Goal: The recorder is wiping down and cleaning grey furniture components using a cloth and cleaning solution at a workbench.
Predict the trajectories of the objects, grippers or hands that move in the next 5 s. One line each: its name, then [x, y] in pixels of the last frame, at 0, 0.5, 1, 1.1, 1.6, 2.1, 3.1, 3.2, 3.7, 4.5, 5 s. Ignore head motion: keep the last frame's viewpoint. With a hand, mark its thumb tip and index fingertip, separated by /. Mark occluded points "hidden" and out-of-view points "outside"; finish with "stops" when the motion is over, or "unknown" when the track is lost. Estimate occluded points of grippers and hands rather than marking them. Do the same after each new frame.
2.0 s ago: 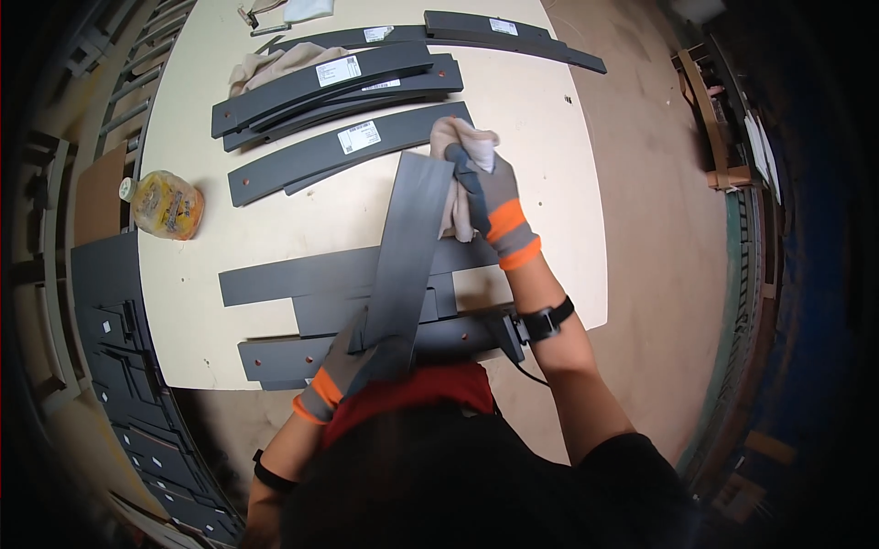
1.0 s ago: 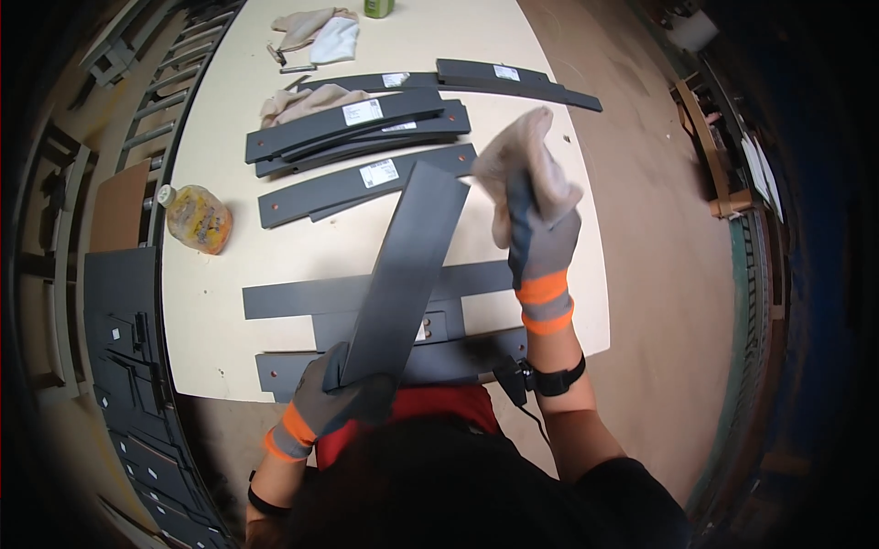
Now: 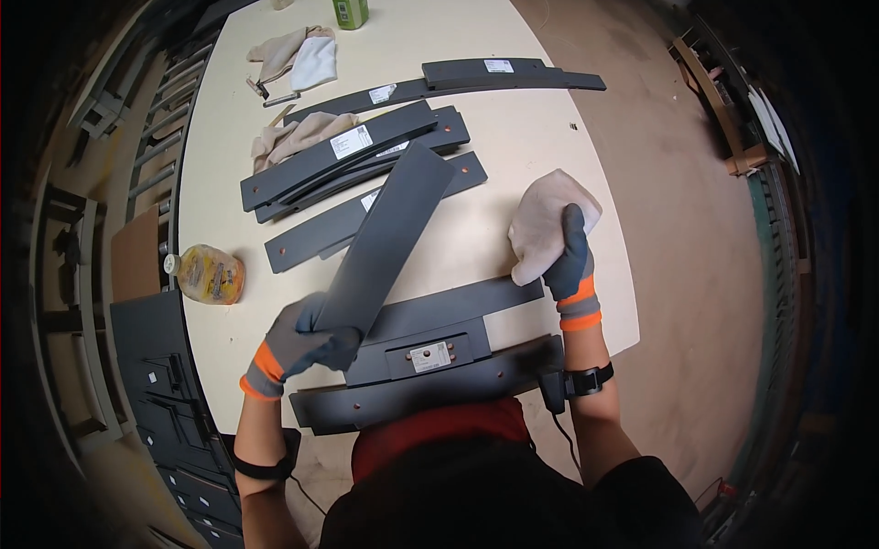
beige wiping cloth: [549, 222] [553, 245] [549, 255] [546, 256] [502, 249] [337, 259] [381, 290] [399, 287] [569, 366] [552, 316] [471, 337]
plain medium-length grey board: [385, 247] [377, 222] [381, 206] [381, 205] [377, 201] [369, 198] stops
plastic bottle with yellow-orange label: [209, 274] [209, 274] [209, 274] [209, 274] [209, 274] [218, 267] [243, 289] [238, 286] [215, 296] stops
small grey block with label: [430, 357] [430, 357] [430, 357] [430, 357] [430, 357] [430, 357] [430, 357] [430, 357] [430, 357] [401, 287] [393, 290]
long grey board with label and holes: [446, 387] [446, 387] [446, 387] [446, 387] [446, 387] [446, 387] [446, 387] [446, 387] [446, 387] [446, 330] [441, 343]
left hand: [332, 339]/[340, 305] [328, 249]/[332, 224] [323, 207]/[325, 187] [329, 212]/[322, 187] [340, 233]/[314, 205] [232, 280]/[205, 270] [252, 304]/[222, 279] [251, 302]/[217, 279] [347, 378]/[301, 341] [420, 331]/[391, 288] [428, 384]/[411, 342]
right hand: [578, 209]/[536, 209] [584, 236]/[545, 227] [585, 243]/[544, 233] [582, 242]/[541, 234] [546, 230]/[498, 228] [365, 217]/[327, 227] [431, 239]/[371, 249] [456, 238]/[394, 242] [614, 351]/[576, 330] [603, 303]/[568, 280] [459, 354]/[467, 324]

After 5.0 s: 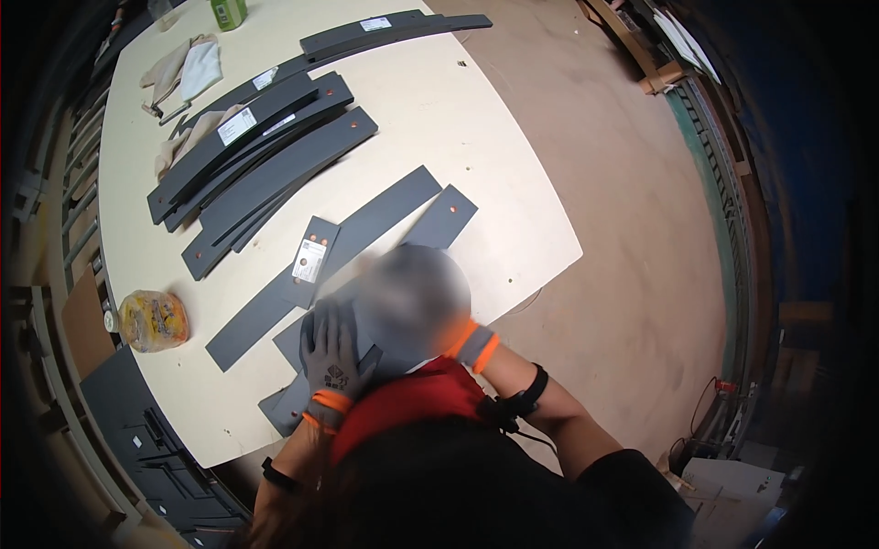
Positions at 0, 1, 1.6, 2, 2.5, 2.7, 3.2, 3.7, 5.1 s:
beige wiping cloth: [401, 288] [386, 277] [439, 202] [384, 307] [369, 303] [307, 405] [324, 391] [364, 308] [342, 362]
long grey board with label and holes: [376, 305] [381, 302] [385, 290] [381, 301] [363, 326] [354, 332] [356, 330] [363, 324] [354, 334]
left hand: [374, 350]/[343, 310] [371, 349]/[338, 305] [369, 352]/[338, 304] [363, 361]/[311, 323] [322, 422]/[271, 392] [320, 414]/[270, 391] [320, 417]/[272, 394] [321, 420]/[273, 396] [372, 294]/[357, 266]
right hand: [393, 309]/[394, 277] [390, 308]/[389, 255] [422, 242]/[422, 200] [406, 330]/[372, 294] [368, 341]/[350, 291] [332, 426]/[296, 392] [340, 398]/[319, 359] [365, 326]/[365, 286] [365, 361]/[330, 360]

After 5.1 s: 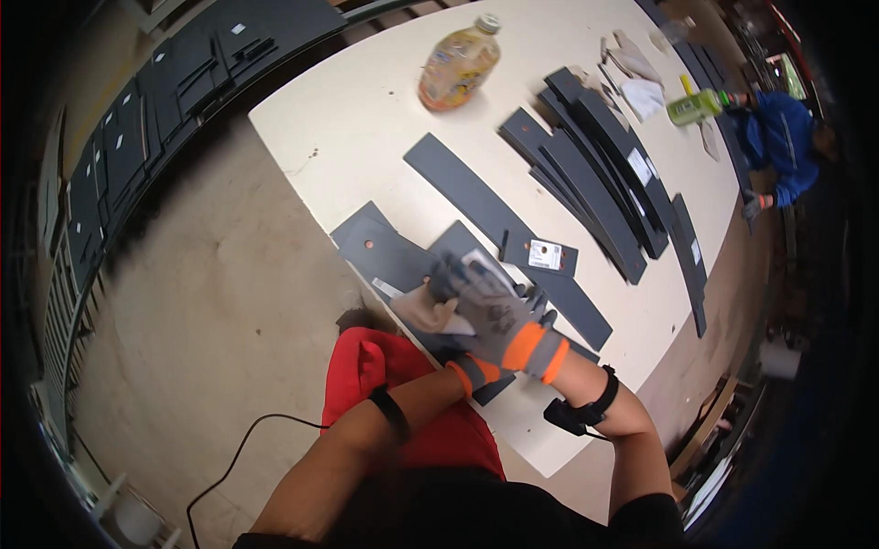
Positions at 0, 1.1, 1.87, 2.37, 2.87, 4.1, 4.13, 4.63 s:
beige wiping cloth: [448, 299] [445, 297] [523, 260] [399, 259] [574, 350] [599, 364] [596, 366] [531, 315]
long grey board with label and holes: [464, 302] [463, 300] [468, 295] [477, 303] [470, 302] [483, 285] [480, 286] [485, 305]
left hand: [527, 321]/[543, 300] [518, 313]/[545, 290] [526, 367]/[545, 340] [362, 261]/[385, 205] [355, 261]/[381, 207] [351, 202]/[351, 198] [349, 207]/[349, 204] [447, 312]/[479, 268]
right hand: [455, 325]/[445, 285] [457, 331]/[434, 280] [546, 281]/[537, 265] [373, 284]/[405, 244] [553, 335]/[586, 342] [624, 381]/[608, 357] [622, 388]/[609, 362] [525, 321]/[559, 319]

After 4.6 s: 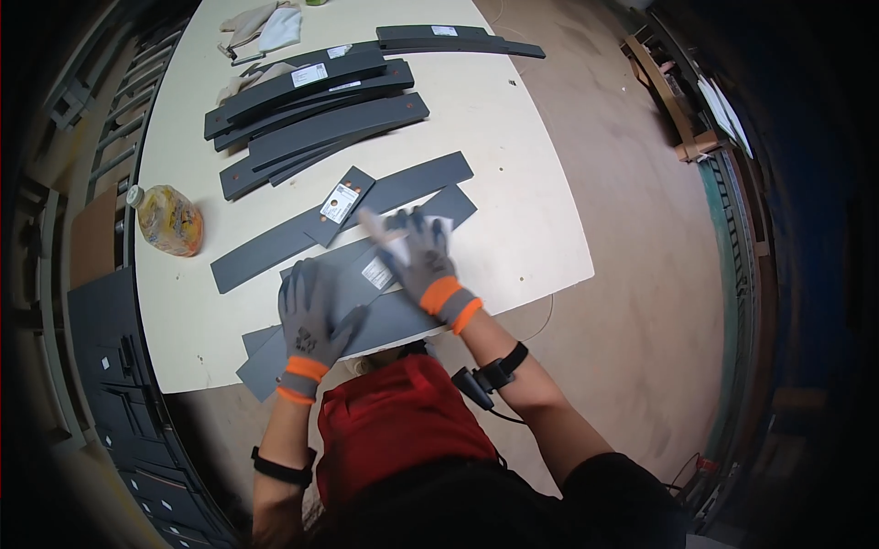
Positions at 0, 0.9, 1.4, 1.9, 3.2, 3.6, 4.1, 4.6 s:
beige wiping cloth: [401, 237] [387, 247] [279, 374] [318, 378] [288, 351] [326, 353] [290, 373] [373, 327]
left hand: [351, 320]/[323, 277] [362, 311]/[326, 268] [294, 394]/[257, 364] [294, 386]/[255, 348] [296, 383]/[255, 348] [293, 386]/[252, 352] [287, 388]/[253, 356] [321, 369]/[279, 321]
right hand: [403, 246]/[419, 210] [386, 266]/[389, 232] [294, 410]/[267, 363] [338, 407]/[309, 365] [300, 379]/[271, 343] [341, 390]/[304, 354] [304, 410]/[273, 375] [381, 363]/[364, 314]

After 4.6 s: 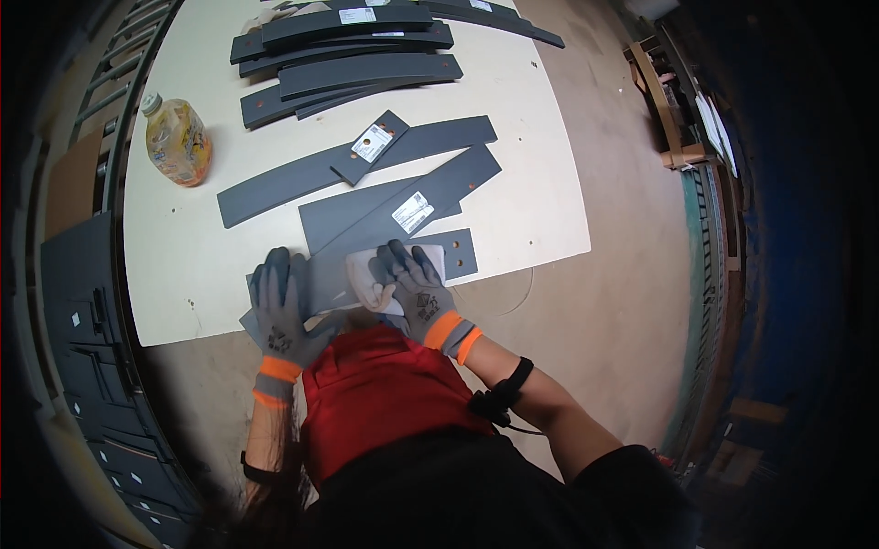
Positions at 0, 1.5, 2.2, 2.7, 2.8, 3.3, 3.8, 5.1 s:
beige wiping cloth: [385, 276] [504, 148] [564, 199] [537, 164] [527, 151] [367, 173] [359, 160] [271, 139]
small grey block with label: [369, 145] [369, 145] [369, 145] [372, 146] [388, 142] [373, 221] [381, 240] [323, 211]
long grey board with label and holes: [382, 231] [384, 231] [367, 75] [369, 66] stops
left hand: [329, 317]/[291, 260] [338, 302]/[302, 253] [303, 107]/[292, 62] [379, 172]/[349, 137] [401, 167]/[366, 139] [392, 247]/[369, 189] [388, 262]/[373, 210] [360, 235]/[319, 193]
right hand: [390, 314]/[377, 261] [494, 153]/[506, 137] [583, 191]/[565, 198] [568, 151]/[530, 151] [535, 154]/[523, 147] [378, 236]/[365, 163] [359, 228]/[371, 145] [294, 188]/[291, 124]

